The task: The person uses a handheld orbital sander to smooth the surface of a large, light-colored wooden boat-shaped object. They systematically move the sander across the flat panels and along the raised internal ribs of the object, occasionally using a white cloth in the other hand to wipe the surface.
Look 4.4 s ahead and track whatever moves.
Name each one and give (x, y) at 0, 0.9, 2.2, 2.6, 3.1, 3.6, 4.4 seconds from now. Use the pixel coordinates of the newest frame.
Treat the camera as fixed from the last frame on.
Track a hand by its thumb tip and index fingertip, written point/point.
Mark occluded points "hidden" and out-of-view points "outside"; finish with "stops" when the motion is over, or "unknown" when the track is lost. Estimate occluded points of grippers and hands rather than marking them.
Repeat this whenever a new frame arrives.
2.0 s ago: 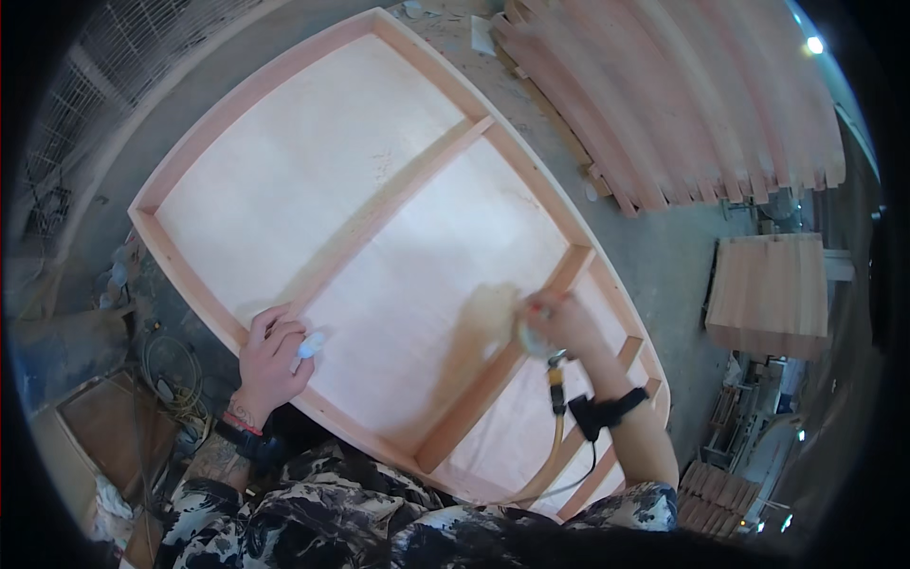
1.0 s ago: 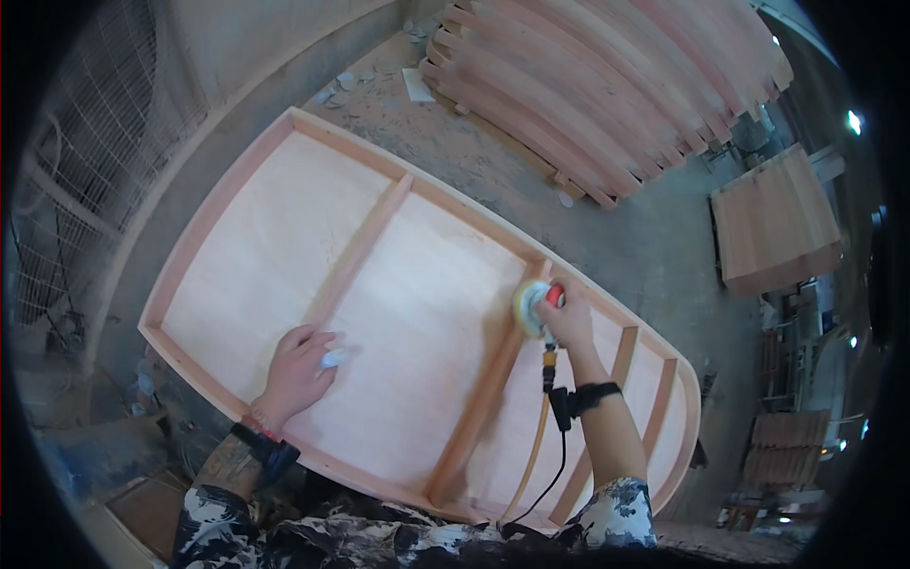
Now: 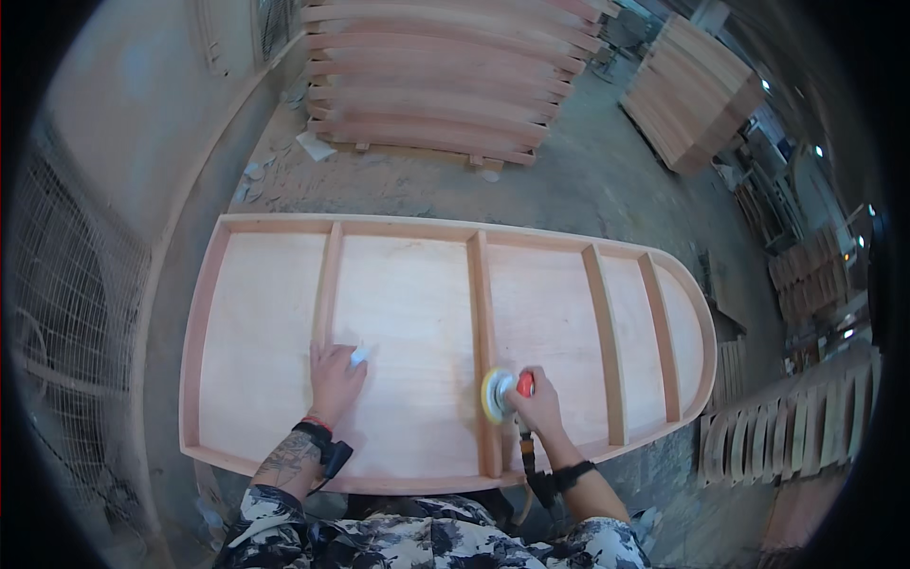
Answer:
orbital sander with red top and yellow pad: (506, 393) (490, 264) (521, 449) (514, 301) (502, 276) (505, 399) (498, 321)
small white plastic glue bottle: (358, 356) (411, 324) (438, 323) (440, 329) (428, 326) (421, 316) (432, 326)
left hand: (366, 365)/(360, 353) (416, 327)/(409, 310) (444, 322)/(442, 301) (444, 329)/(444, 301) (437, 325)/(440, 298) (435, 319)/(436, 293) (438, 326)/(440, 299)
right hand: (510, 393)/(524, 376) (479, 272)/(481, 259) (524, 450)/(528, 431) (519, 295)/(511, 290) (509, 266)/(505, 266) (511, 400)/(511, 389) (503, 321)/(511, 316)

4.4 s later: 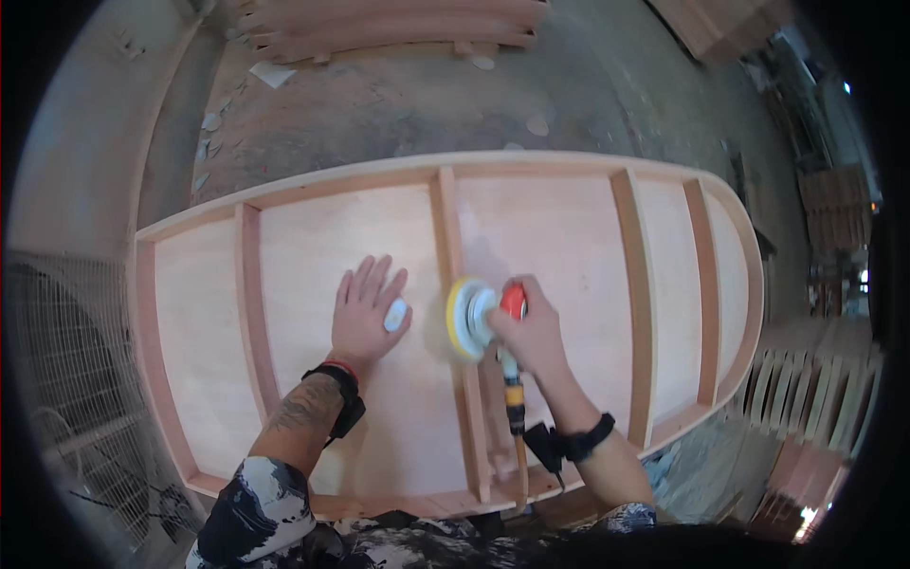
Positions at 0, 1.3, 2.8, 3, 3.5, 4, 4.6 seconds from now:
orbital sander with red top and yellow pad: (483, 314) (499, 471) (508, 367) (513, 444) (498, 405) (459, 201) (477, 329)
small white plastic glue bottle: (395, 316) (402, 302) (404, 310) (405, 307) (385, 311) (370, 319) (364, 311)
left hand: (404, 313)/(402, 274) (404, 302)/(404, 265) (412, 312)/(407, 272) (407, 307)/(405, 269) (399, 312)/(397, 273) (390, 319)/(388, 278) (382, 315)/(380, 275)
right hand: (489, 320)/(505, 300) (497, 480)/(525, 454) (508, 363)/(519, 349) (511, 440)/(523, 424) (500, 398)/(503, 385) (465, 186)/(472, 187) (480, 323)/(487, 309)

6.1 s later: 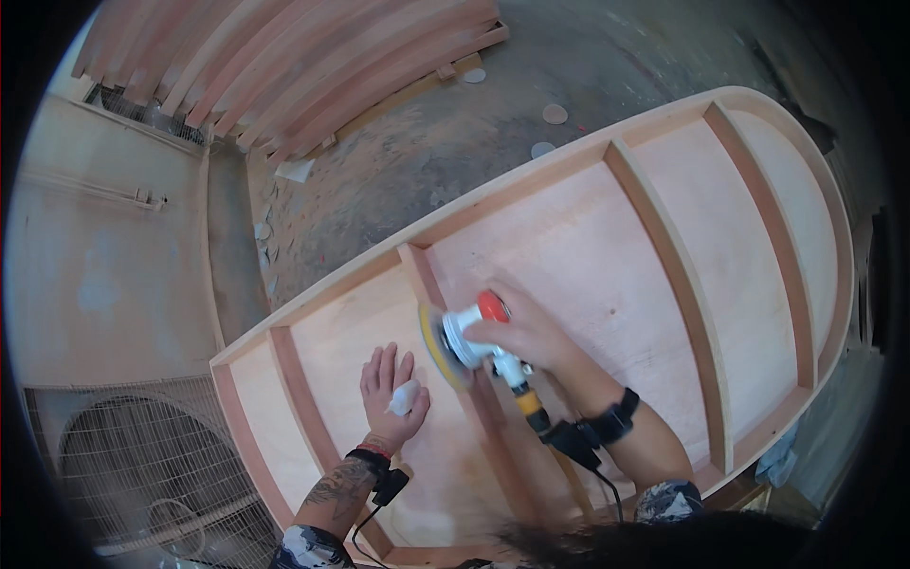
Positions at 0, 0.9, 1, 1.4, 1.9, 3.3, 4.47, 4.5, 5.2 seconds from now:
orbital sander with red top and yellow pad: (468, 331) (433, 293) (431, 274) (498, 394) (544, 525) (519, 474) (493, 403) (490, 390) (446, 309)
small white plastic glue bottle: (404, 398) (410, 396) (411, 394) (408, 391) (395, 379) (387, 382) (396, 392) (398, 392) (425, 392)
left hand: (422, 393)/(409, 357) (428, 390)/(413, 354) (429, 389)/(414, 354) (425, 387)/(411, 351) (417, 377)/(406, 343) (408, 378)/(399, 346) (417, 388)/(404, 353) (419, 388)/(406, 352) (433, 388)/(417, 353)
right hand: (460, 325)/(468, 299) (429, 290)/(446, 259) (430, 268)/(445, 246) (504, 390)/(506, 367) (551, 525)/(561, 504) (524, 472)/(533, 452) (500, 400)/(510, 386) (496, 383)/(505, 371) (436, 308)/(463, 277)

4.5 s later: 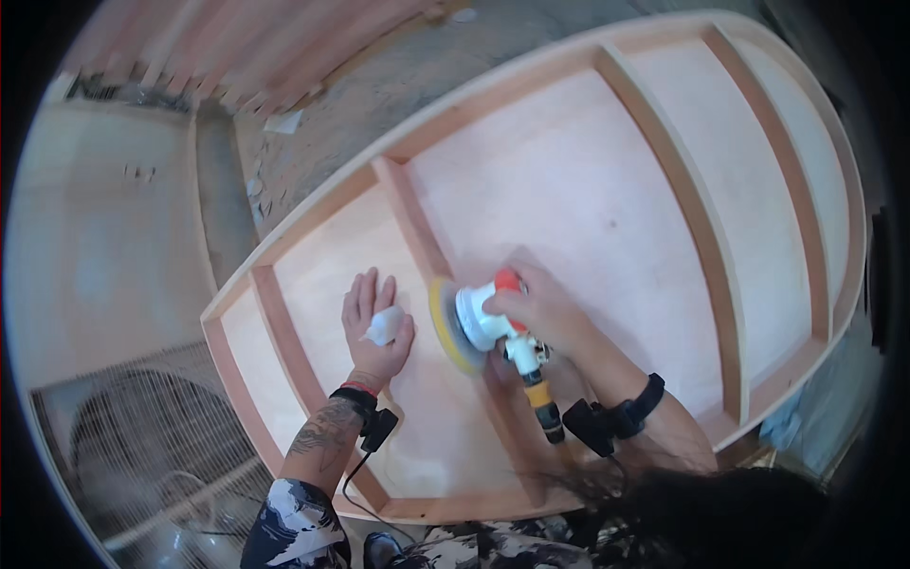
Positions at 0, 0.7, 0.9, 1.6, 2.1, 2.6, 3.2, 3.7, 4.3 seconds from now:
orbital sander with red top and yellow pad: (481, 316) (427, 223) (469, 327) (551, 308) (562, 410) (566, 484) (511, 445) (494, 439) (495, 417)
small white plastic glue bottle: (384, 326) (412, 324) (411, 324) (427, 311) (424, 310) (421, 308) (410, 282) (403, 281) (402, 289)
left hand: (406, 321)/(390, 282) (420, 320)/(401, 280) (421, 318)/(401, 279) (428, 318)/(402, 281) (429, 317)/(406, 281) (422, 315)/(403, 282) (414, 300)/(397, 279) (409, 296)/(401, 281) (404, 301)/(394, 279)
right hand: (487, 307)/(497, 295) (415, 219)/(446, 187) (472, 336)/(496, 296) (545, 295)/(553, 274) (571, 420)/(579, 384) (564, 505)/(588, 468) (512, 484)/(498, 460) (510, 472)/(485, 444) (508, 444)/(485, 407)

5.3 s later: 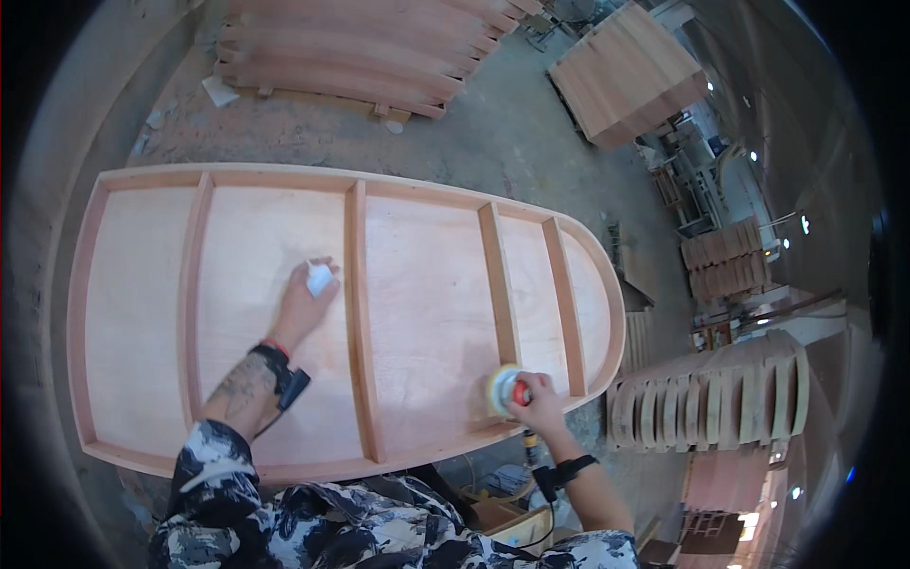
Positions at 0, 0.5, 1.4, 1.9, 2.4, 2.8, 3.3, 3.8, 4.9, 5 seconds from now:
orbital sander with red top and yellow pad: (512, 393) (517, 302) (513, 224) (501, 223) (509, 270) (515, 332) (530, 389) (526, 401) (525, 384) (525, 350)
small white plastic glue bottle: (318, 279) (387, 317) (397, 327) (394, 326) (391, 322) (391, 318) (387, 316) (389, 317) (391, 322) (396, 323)
left hand: (340, 282)/(339, 269) (401, 318)/(389, 306) (405, 327)/(395, 320) (404, 327)/(392, 321) (403, 323)/(390, 320) (405, 320)/(389, 321) (403, 317)/(381, 319) (402, 319)/(384, 323) (403, 324)/(386, 328) (405, 326)/(388, 331)
right hand: (513, 407)/(521, 380) (517, 302)/(522, 285) (512, 220)/(514, 207) (502, 222)/(504, 205) (508, 272)/(509, 254) (516, 341)/(515, 322) (528, 402)/(526, 383) (524, 417)/(522, 398) (525, 400)/(524, 382) (523, 361)/(523, 341)

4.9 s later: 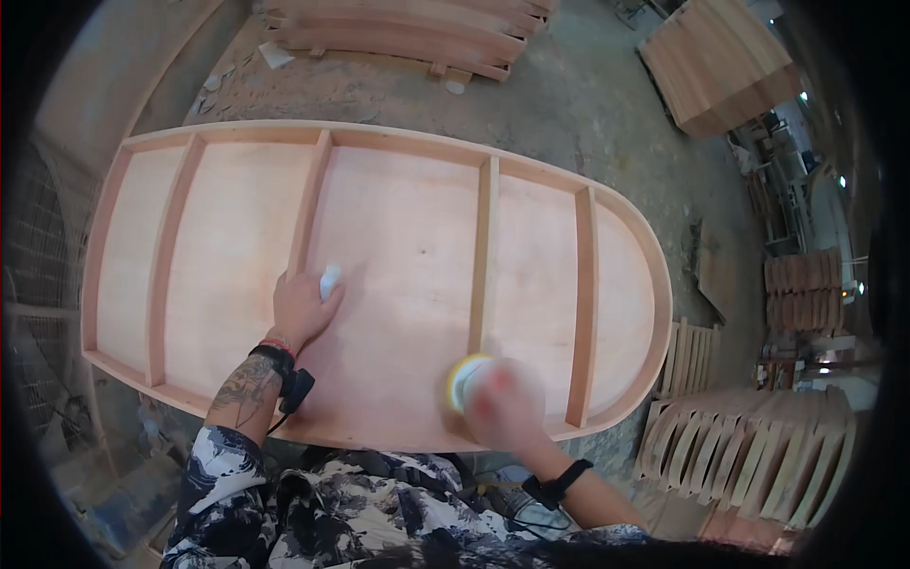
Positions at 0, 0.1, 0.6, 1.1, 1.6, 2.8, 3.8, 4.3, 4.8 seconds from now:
orbital sander with red top and yellow pad: (479, 387) (489, 344) (502, 201) (467, 187) (427, 261) (433, 234) (369, 234) (436, 276) (368, 363)
small white plastic glue bottle: (330, 280) (337, 282) (341, 289) (351, 289) (353, 287) (337, 287) (330, 281) (330, 273) (271, 364)
left hand: (340, 284)/(327, 286) (343, 287)/(329, 290) (344, 293)/(335, 289) (352, 296)/(343, 287) (355, 292)/(346, 292) (347, 288)/(336, 292) (340, 288)/(327, 288) (340, 278)/(325, 271) (288, 364)/(291, 355)
right hand: (475, 406)/(477, 384) (483, 356)/(487, 332) (502, 197)/(509, 176) (463, 187)/(466, 162) (424, 270)/(431, 241) (429, 239)/(440, 211) (350, 242)/(356, 221) (430, 272)/(442, 254) (363, 373)/(362, 349)

